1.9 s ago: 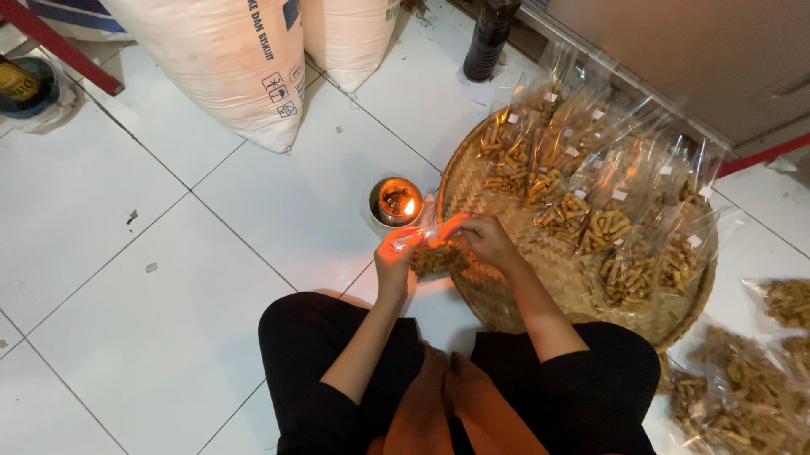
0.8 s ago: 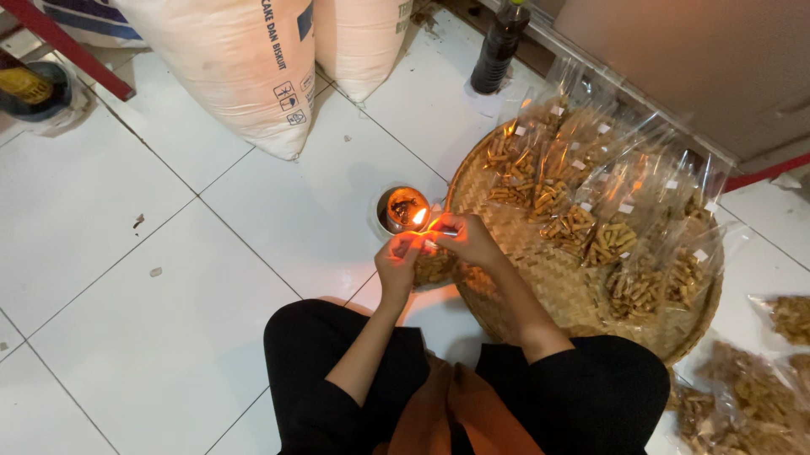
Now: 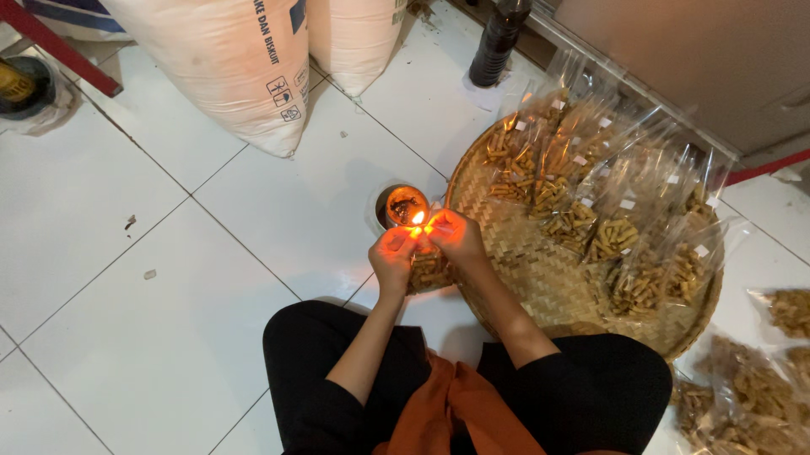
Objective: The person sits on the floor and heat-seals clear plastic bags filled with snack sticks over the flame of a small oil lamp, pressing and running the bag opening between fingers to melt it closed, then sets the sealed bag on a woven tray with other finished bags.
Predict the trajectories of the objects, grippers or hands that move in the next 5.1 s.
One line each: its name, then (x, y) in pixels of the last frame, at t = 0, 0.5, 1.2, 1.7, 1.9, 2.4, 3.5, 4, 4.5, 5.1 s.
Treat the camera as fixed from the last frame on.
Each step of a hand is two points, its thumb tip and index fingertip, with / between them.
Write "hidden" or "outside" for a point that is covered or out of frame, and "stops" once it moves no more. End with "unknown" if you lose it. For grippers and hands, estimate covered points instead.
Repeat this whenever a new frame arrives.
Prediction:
left hand: (413, 234)/(412, 231) (411, 236)/(411, 233) (410, 237)/(412, 233) (411, 241)/(412, 239) (410, 241)/(410, 241) (409, 245)/(407, 244) (404, 256)/(402, 254) (403, 258)/(402, 256) (405, 259)/(403, 259) (426, 253)/(424, 251)
right hand: (429, 233)/(430, 225) (424, 228)/(428, 228) (428, 228)/(427, 230) (428, 229)/(424, 230) (428, 228)/(422, 230) (428, 226)/(420, 228) (423, 228)/(413, 243) (422, 227)/(413, 244) (422, 229)/(413, 247) (448, 245)/(449, 240)

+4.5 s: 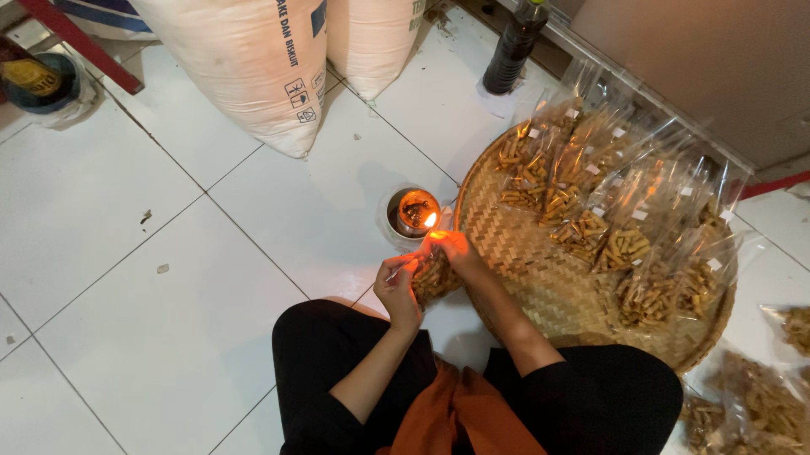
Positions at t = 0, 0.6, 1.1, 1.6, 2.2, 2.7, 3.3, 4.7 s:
clear plastic bag of snack sticks: (435, 277) (445, 269) (450, 266) (448, 258) (452, 259) (454, 259) (457, 262) (460, 266)
left hand: (412, 263)/(410, 262) (434, 257)/(432, 255) (431, 248)/(428, 244) (421, 239)/(421, 238) (421, 240)/(421, 237) (423, 240)/(425, 235) stops
right hand: (431, 233)/(421, 251) (457, 250)/(458, 245) (460, 234)/(461, 240) (456, 226)/(457, 231) (462, 228)/(461, 233) (464, 228)/(465, 233) (471, 229)/(474, 236) (487, 231)/(489, 241)

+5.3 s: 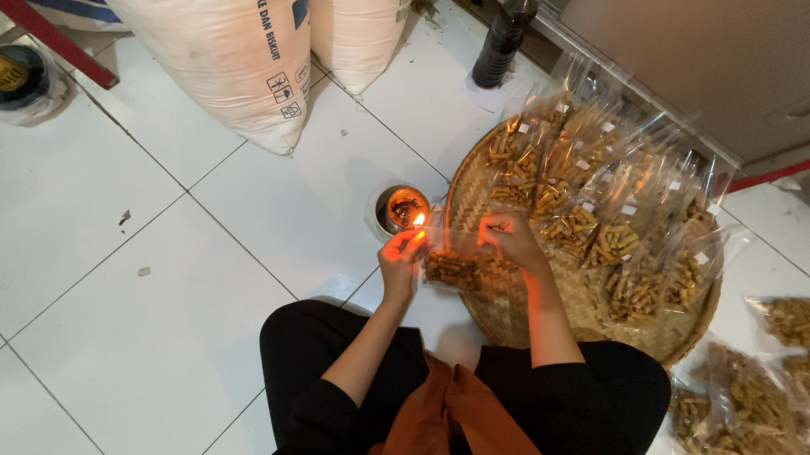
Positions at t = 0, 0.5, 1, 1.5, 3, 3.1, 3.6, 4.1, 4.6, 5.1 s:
clear plastic bag of snack sticks: (453, 264) (454, 268) (455, 272) (575, 230) hidden hidden hidden hidden hidden hidden
clear plastic bag of snack sticks: (635, 293) (635, 293) (635, 293) (635, 293) (613, 220) (570, 223) (455, 247) (453, 219) (458, 211) (436, 230)
left hand: (416, 236)/(421, 235) (426, 244)/(429, 242) (435, 256)/(438, 252) (453, 267)/(446, 248) (448, 284)/(443, 276) (452, 286)/(446, 276) (463, 275)/(433, 228) (456, 256)/(439, 237) (452, 243)/(436, 185) (432, 255)/(420, 232)
right hand: (482, 232)/(485, 242) (494, 241)/(483, 238) (471, 243)/(469, 239) (630, 240)/(628, 235) (644, 192)/(645, 195) (602, 185)/(606, 191) (468, 215)/(476, 211) (520, 279)/(549, 189) (461, 241)/(461, 203) (445, 249)/(443, 231)

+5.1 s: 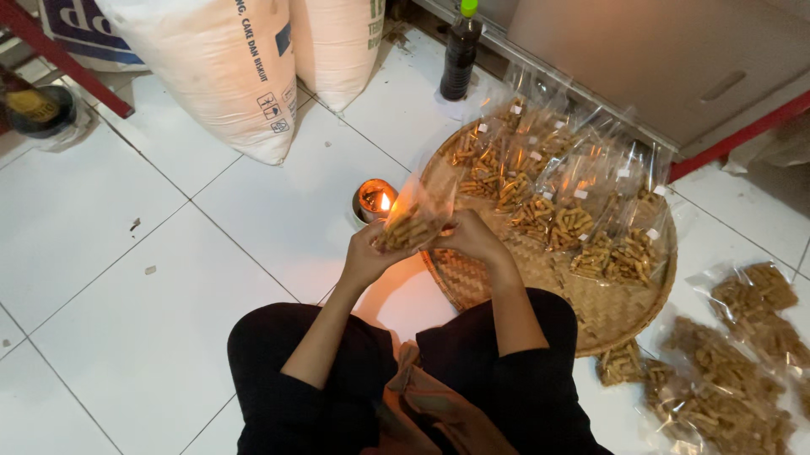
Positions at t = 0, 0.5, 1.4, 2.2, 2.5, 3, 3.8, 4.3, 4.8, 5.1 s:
clear plastic bag of snack sticks: (413, 224) (403, 227) (398, 245) (416, 264) (418, 256) (429, 261) (426, 262) (423, 264) stops
left hand: (413, 250)/(402, 231) (409, 251)/(397, 224) (394, 246)/(396, 242) (391, 241)/(406, 247) (396, 238)/(405, 232) (396, 243)/(411, 239) (403, 241)/(401, 236) (400, 238)/(403, 239) (395, 236)/(397, 236) (392, 236)/(394, 236)
right hand: (426, 246)/(425, 231) (421, 248)/(416, 214) (415, 236)/(411, 228) (420, 226)/(418, 236) (432, 226)/(424, 227) (445, 226)/(438, 229) (436, 232)/(432, 235) (444, 217)/(428, 216) (409, 230)/(407, 228) (406, 230)/(411, 225)

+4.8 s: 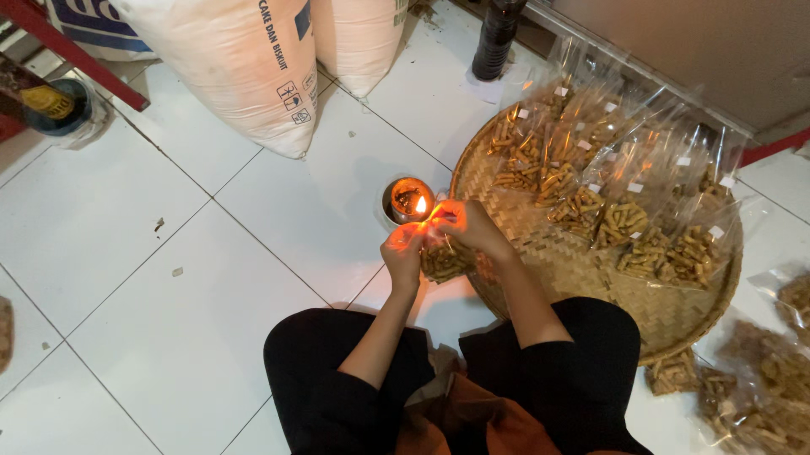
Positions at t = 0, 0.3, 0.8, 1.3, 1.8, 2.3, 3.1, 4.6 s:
left hand: (421, 228)/(424, 227) (419, 228)/(420, 228) (418, 227)/(421, 227) (420, 227)/(422, 223) (417, 228)/(419, 227) (416, 238)/(418, 235) (408, 240)/(412, 244) (436, 249)/(435, 246)
right hand: (437, 224)/(435, 220) (434, 222)/(439, 217) (438, 223)/(441, 213) (438, 221)/(443, 216) (438, 218)/(442, 215) (438, 220)/(437, 218) (435, 220)/(431, 229) (442, 248)/(445, 237)

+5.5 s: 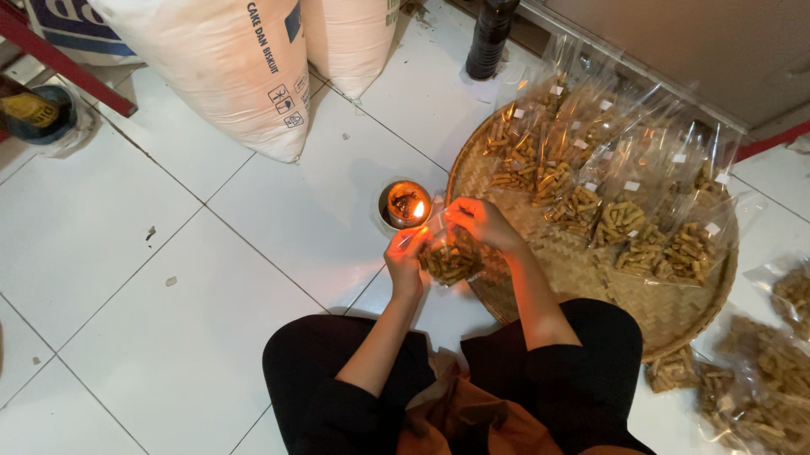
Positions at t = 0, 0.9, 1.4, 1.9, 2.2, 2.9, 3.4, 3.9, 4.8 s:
clear plastic bag of snack sticks: (449, 254) (447, 249) (451, 246) (453, 248) (454, 249) (457, 248) (459, 247) (461, 250) (470, 262)
left hand: (422, 233)/(423, 234) (415, 228)/(417, 226) (416, 228)/(418, 225) (417, 227)/(418, 227) (417, 228)/(419, 227) (419, 226)/(420, 226) (418, 226)/(420, 224) (416, 228)/(422, 225) (444, 240)/(447, 235)
right hand: (451, 215)/(451, 225) (450, 209)/(448, 216) (455, 208)/(453, 213) (458, 212)/(460, 216) (464, 214)/(464, 216) (471, 217)/(473, 215) (477, 220)/(478, 216) (481, 221)/(481, 216) (468, 240)/(470, 227)

